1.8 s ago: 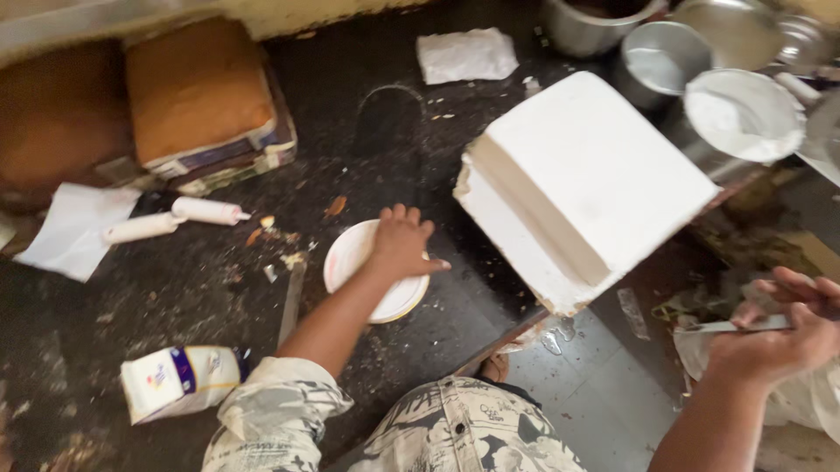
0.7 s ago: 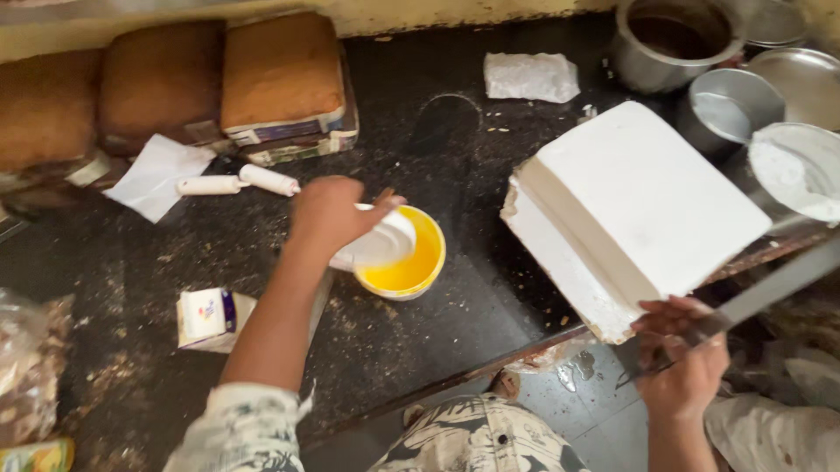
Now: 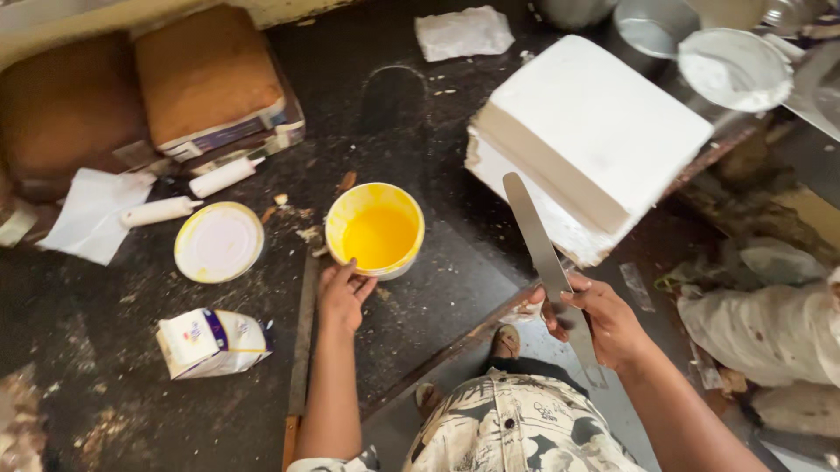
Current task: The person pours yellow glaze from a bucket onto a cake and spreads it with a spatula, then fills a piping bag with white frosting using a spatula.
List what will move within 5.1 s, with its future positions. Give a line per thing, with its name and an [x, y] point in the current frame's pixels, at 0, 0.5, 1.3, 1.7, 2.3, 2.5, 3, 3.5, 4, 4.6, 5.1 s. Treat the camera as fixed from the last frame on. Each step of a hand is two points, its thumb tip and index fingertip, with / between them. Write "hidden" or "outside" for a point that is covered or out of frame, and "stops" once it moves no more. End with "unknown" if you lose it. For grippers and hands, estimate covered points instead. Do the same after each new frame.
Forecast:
white bucket of yellow glaze: [375, 231] [431, 157] outside outside outside outside [405, 151] [388, 166] stops
metal icing spatula: [549, 269] [619, 199] [694, 53] [670, 49] [664, 79] [653, 106] [674, 121] [670, 108] [600, 121] [661, 115] [641, 135]
rectangular frosted cake on a board: [591, 142] [591, 142] [591, 142] [591, 142] [591, 142] [591, 142] [591, 142] [564, 139] [557, 149] [561, 133] [561, 132]
left hand: [348, 261]/[352, 263] [413, 219]/[386, 196] [633, 81]/[623, 65] [632, 72]/[622, 54] [602, 45]/[582, 32] [540, 40]/[509, 38] [399, 191]/[378, 196] [473, 248]/[500, 231] [484, 245]/[469, 234] [501, 254]/[528, 239] [486, 239]/[495, 220]
right hand: [566, 294]/[541, 297] [657, 246]/[641, 212] [725, 86]/[712, 58] [701, 81]/[686, 57] [710, 107]/[696, 90] [701, 134]/[676, 111] [701, 148]/[681, 122] [720, 144]/[693, 127] [646, 134]/[644, 123] [708, 145]/[695, 122] [695, 160]/[685, 147]

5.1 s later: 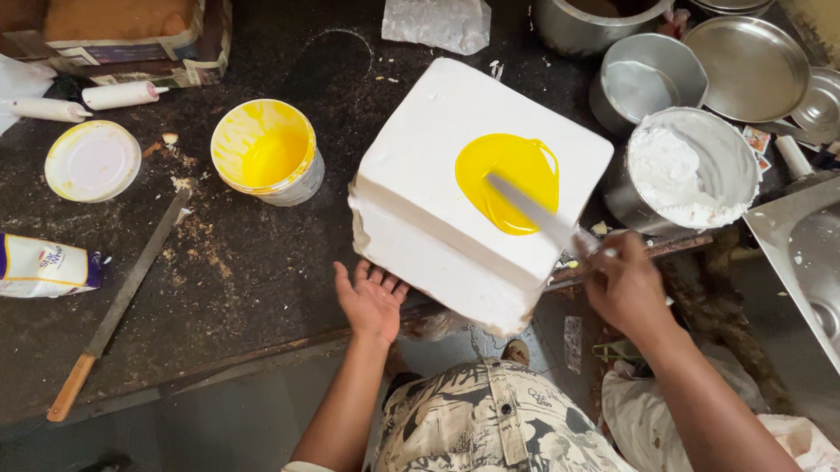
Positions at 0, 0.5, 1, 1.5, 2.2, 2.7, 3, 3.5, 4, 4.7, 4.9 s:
metal icing spatula: [549, 223] [595, 192] [521, 181] [478, 231] [549, 209] [499, 229] [508, 232] [568, 204] [496, 221] [530, 238] [513, 258]
rectangular frosted cake on a board: [478, 184] [480, 175] [480, 169] [475, 165] [469, 168] [463, 173] [457, 172] [460, 178] [472, 187] [476, 184] [480, 180]
left hand: [335, 266]/[372, 249] [341, 264]/[387, 247] [372, 268]/[422, 259] [386, 275]/[441, 270] [336, 271]/[394, 254] [380, 277]/[432, 270] [425, 286]/[455, 276] [368, 283]/[391, 269] [365, 297]/[421, 290] [443, 313]/[457, 299] [370, 291]/[399, 282]
right hand: [590, 275]/[586, 257] [612, 248]/[619, 224] [549, 231]/[552, 211] [517, 279]/[521, 265] [577, 271]/[576, 236] [535, 285]/[538, 271] [545, 285]/[539, 272] [590, 268]/[593, 233] [534, 274]/[538, 261] [560, 300]/[562, 269] [548, 320]/[547, 294]

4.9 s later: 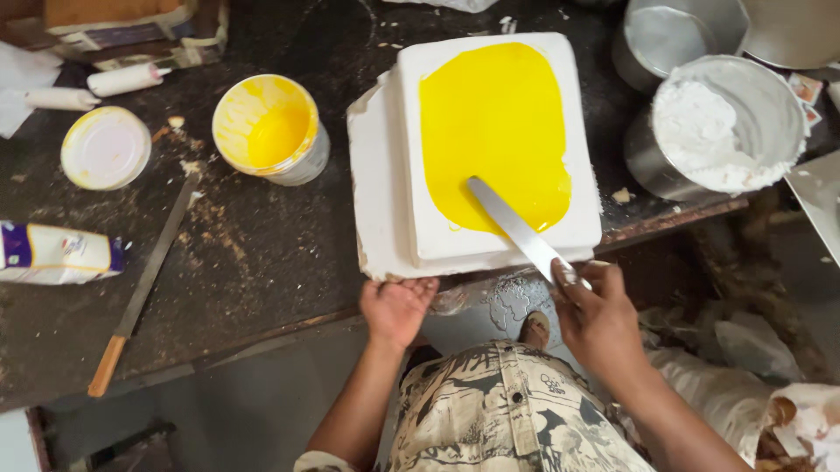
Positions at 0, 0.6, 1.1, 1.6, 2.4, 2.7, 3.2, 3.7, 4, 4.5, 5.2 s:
metal icing spatula: [522, 236] [605, 193] [548, 207] [531, 227] [594, 178] [613, 157] [580, 156] [497, 186] [469, 213] [479, 234] [535, 224]
rectangular frosted cake on a board: [491, 155] [488, 161] [495, 157] [494, 152] [491, 145] [484, 139] [488, 141] [486, 139] [482, 139] stops
left hand: [378, 271]/[407, 261] [371, 278]/[414, 266] [391, 280]/[439, 279] [466, 315]/[486, 304] [366, 255]/[404, 246] [376, 261]/[418, 256] [378, 261]/[417, 252] [394, 266]/[434, 262] [407, 266]/[448, 265] [450, 280]/[481, 270] [396, 276]/[424, 265]
right hand: [558, 299]/[557, 273] [627, 257]/[629, 226] [582, 267]/[586, 250] [566, 285]/[563, 254] [615, 237]/[615, 207] [630, 217]/[636, 189] [602, 209]/[606, 183] [530, 233]/[529, 213] [507, 260]/[501, 233] [520, 283]/[509, 255] [569, 284]/[563, 249]

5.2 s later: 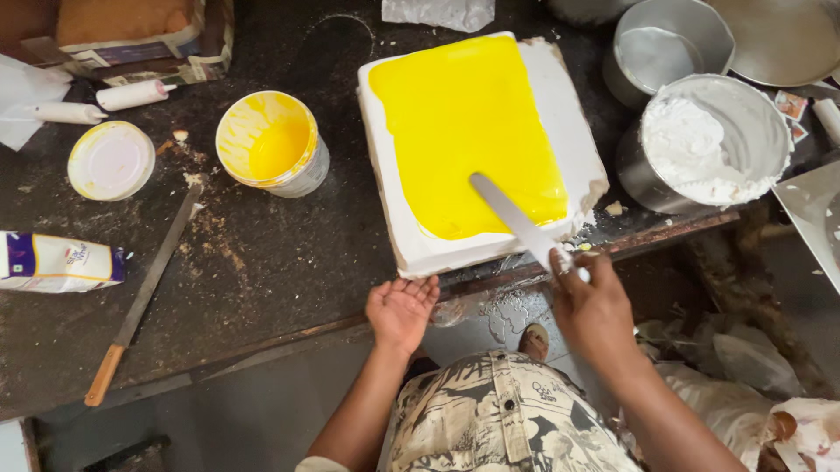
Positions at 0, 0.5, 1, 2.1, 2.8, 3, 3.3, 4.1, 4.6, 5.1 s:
metal icing spatula: [525, 229] [557, 193] [495, 232] [576, 207] [484, 240] [516, 207] [464, 246] [498, 207] [556, 172] [506, 228]
rectangular frosted cake on a board: [472, 152] [467, 157] [463, 157] [466, 160] [468, 172] [469, 172] [473, 171] [473, 175] [467, 176] [469, 169]
left hand: [391, 283]/[419, 272] [404, 286]/[432, 273] [424, 288]/[454, 278] [400, 277]/[425, 266] [391, 288]/[435, 290] [390, 287]/[431, 286] [395, 283]/[449, 290] [400, 283]/[458, 297] [373, 286]/[431, 295] [328, 269]/[385, 267]
right hand: [560, 288]/[553, 254] [585, 253]/[585, 223] [536, 286]/[529, 257] [598, 269]/[605, 237] [527, 292]/[520, 264] [555, 261]/[545, 236] [502, 296]/[494, 266] [537, 265]/[531, 237] [580, 227]/[578, 199] [560, 281]/[551, 252]

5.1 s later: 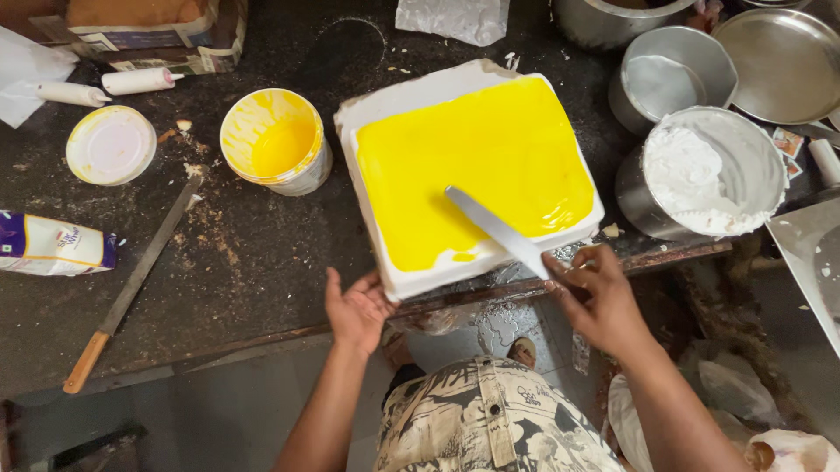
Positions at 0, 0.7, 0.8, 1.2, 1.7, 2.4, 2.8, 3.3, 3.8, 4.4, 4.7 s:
metal icing spatula: [509, 239] [577, 171] [569, 173] [523, 205] [495, 260] [572, 207] [596, 216] [568, 205] [479, 254] [577, 179] [540, 207]
left hand: [328, 270]/[385, 271] [369, 259]/[418, 248] [367, 259]/[416, 247] [375, 262]/[426, 251] [399, 262]/[448, 255] [421, 277]/[443, 265] [353, 294]/[393, 284] [362, 294]/[403, 279] [379, 296]/[416, 287] [381, 296]/[422, 288] [386, 298]/[427, 290]
right hand: [561, 295]/[553, 266] [602, 229]/[609, 198] [597, 233]/[601, 200] [559, 258]/[568, 243] [540, 315]/[533, 281] [601, 273]/[606, 239] [616, 278]/[623, 245] [593, 264]/[596, 235] [520, 306]/[515, 275] [600, 236]/[606, 206] [570, 264]/[575, 241]

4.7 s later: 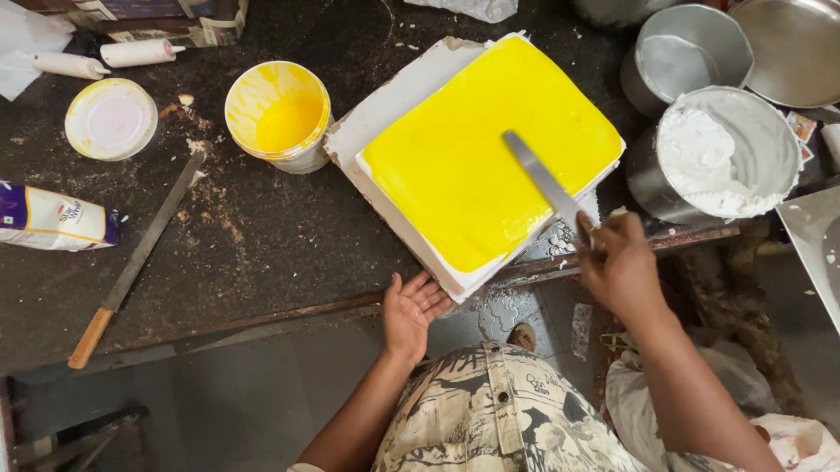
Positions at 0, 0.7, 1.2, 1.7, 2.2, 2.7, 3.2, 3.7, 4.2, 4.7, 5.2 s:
metal icing spatula: [553, 189] [489, 274] [560, 210] [613, 212] [606, 203] [525, 241] [627, 193] [630, 169] [552, 168] [458, 222] [475, 241]
rectangular frosted cake on a board: [487, 161] [486, 158] [487, 160] [492, 152] [498, 154] [504, 154] [499, 151] [500, 145] [494, 143] [495, 137] [490, 136]
left hand: [393, 278]/[433, 271] [402, 278]/[449, 277] [456, 291]/[473, 283] [350, 268]/[384, 265] [399, 281]/[406, 280] [424, 289]/[438, 287] [424, 270]/[438, 269] [353, 226]/[395, 214] [371, 241]/[414, 230] [393, 249]/[437, 243] [416, 255]/[464, 254]
right hand: [582, 247]/[587, 224] [531, 330]/[525, 293] [590, 276]/[592, 243] [630, 283]/[642, 251] [625, 267]/[635, 238] [561, 300]/[562, 269] [640, 256]/[654, 228] [638, 227]/[650, 200] [574, 222]/[581, 200] [497, 273]/[493, 245] [512, 295]/[507, 264]

